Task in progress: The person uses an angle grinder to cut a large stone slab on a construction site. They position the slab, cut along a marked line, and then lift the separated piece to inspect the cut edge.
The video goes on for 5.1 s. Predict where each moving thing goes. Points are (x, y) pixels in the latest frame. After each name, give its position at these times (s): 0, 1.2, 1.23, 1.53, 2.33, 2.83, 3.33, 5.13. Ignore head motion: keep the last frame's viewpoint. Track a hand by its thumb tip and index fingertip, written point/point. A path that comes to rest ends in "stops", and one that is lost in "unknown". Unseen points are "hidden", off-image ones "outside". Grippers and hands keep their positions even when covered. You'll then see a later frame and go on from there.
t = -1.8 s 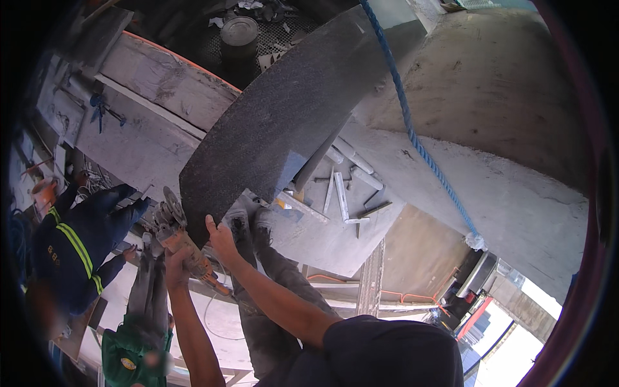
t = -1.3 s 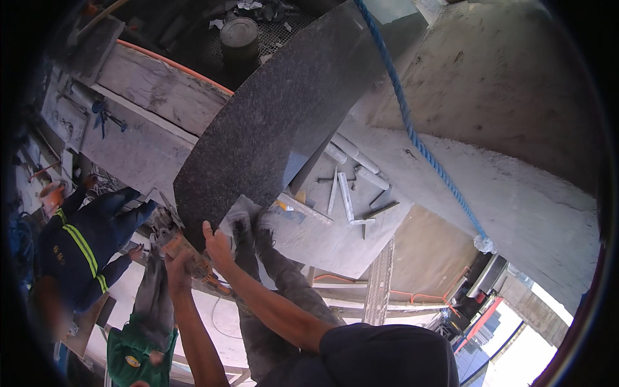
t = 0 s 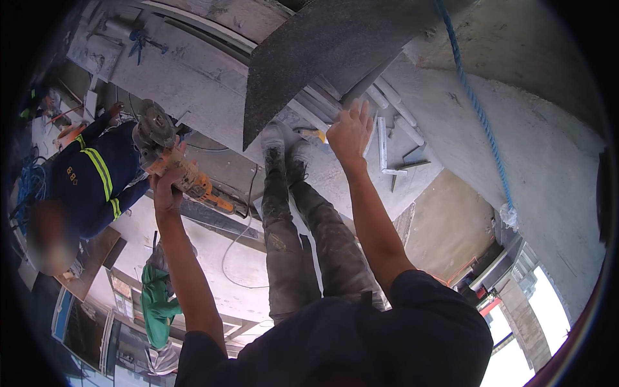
orange angle grinder: (174, 164) (233, 159) (235, 160) (228, 144) (218, 93) (217, 91) (212, 123) (220, 106)
left hand: (180, 169)/(168, 137) (225, 154)/(215, 132) (229, 151)/(220, 130) (227, 137)/(227, 122) (221, 73)/(230, 76) (218, 66)/(230, 71) (209, 96)/(221, 98) (224, 77)/(237, 77)
right hand: (339, 124)/(345, 111) (340, 138)/(335, 128) (333, 143)/(329, 131) (259, 206)/(267, 169) (202, 166)/(229, 151) (202, 163)/(225, 149) (211, 186)/(228, 175) (207, 171)/(229, 157)

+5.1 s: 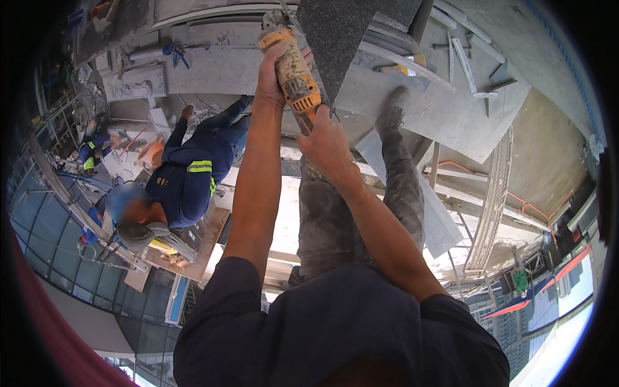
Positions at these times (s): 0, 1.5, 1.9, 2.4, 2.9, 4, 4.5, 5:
orange angle grinder: (291, 73) (296, 75) (297, 76) (297, 77) (300, 81) stops
left hand: (282, 46)/(294, 41) (287, 49)/(299, 46) (288, 51)/(298, 47) (289, 52)/(299, 49) (292, 55)/(301, 51) (300, 57)/(302, 59) (305, 61)/(304, 61) (306, 63)/(307, 65)
right hand: (303, 135)/(321, 115) (307, 139)/(324, 120) (307, 140)/(324, 121) (309, 141)/(325, 123) (312, 144)/(328, 127) stops

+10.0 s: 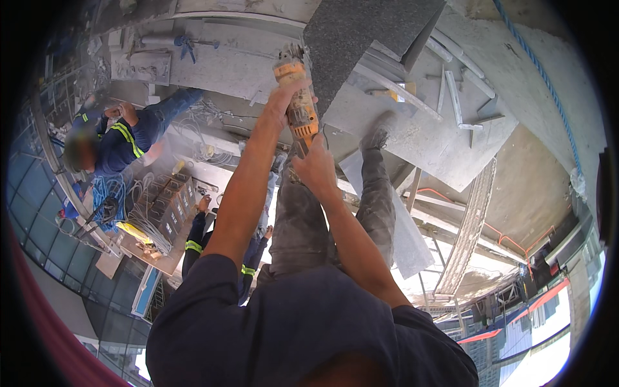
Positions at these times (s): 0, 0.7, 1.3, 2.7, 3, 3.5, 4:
right hand: (300, 156)/(316, 142) (299, 155)/(316, 138) (301, 158)/(317, 141) (301, 167)/(317, 153) (301, 163)/(316, 149) (300, 160)/(316, 146) (302, 168)/(318, 157)

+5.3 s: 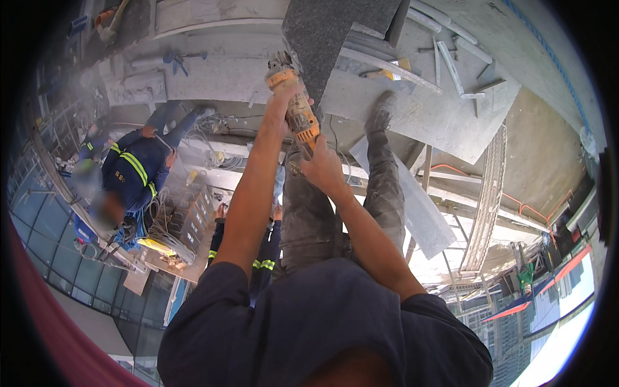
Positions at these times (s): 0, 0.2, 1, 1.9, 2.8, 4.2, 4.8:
orange angle grinder: (294, 103) (293, 99) (295, 103) (296, 108) (298, 109) (301, 113) (298, 108)
left hand: (299, 86)/(299, 86) (298, 81)/(297, 83) (300, 85)/(299, 86) (315, 116)/(313, 115) (316, 117)/(315, 115) (321, 120)/(319, 119) (316, 116)/(315, 115)

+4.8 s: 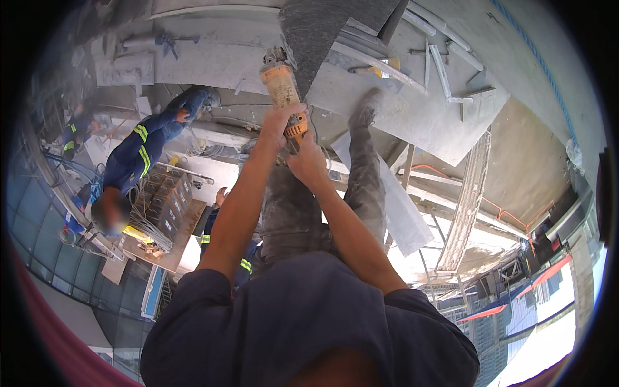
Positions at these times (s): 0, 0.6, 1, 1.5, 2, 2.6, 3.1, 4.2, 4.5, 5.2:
orange angle grinder: (284, 97) (285, 100) (283, 95) (288, 108) (285, 103) (284, 97) (288, 108) (288, 103) (290, 110) (287, 100)
left hand: (302, 105)/(301, 104) (303, 110)/(302, 109) (301, 101)/(300, 101) (307, 118)/(304, 117) (304, 112)/(301, 112) (297, 99)/(297, 101) (299, 100)/(298, 101) (300, 94)/(297, 95) (301, 104)/(299, 105) (297, 91)/(295, 92)
right hand: (289, 153)/(308, 135) (291, 158)/(309, 139) (288, 149)/(306, 133) (294, 166)/(311, 147) (292, 160)/(309, 145) (288, 151)/(305, 136) (293, 164)/(310, 149) (292, 158)/(309, 143) (295, 168)/(312, 150) (292, 155)/(308, 137)

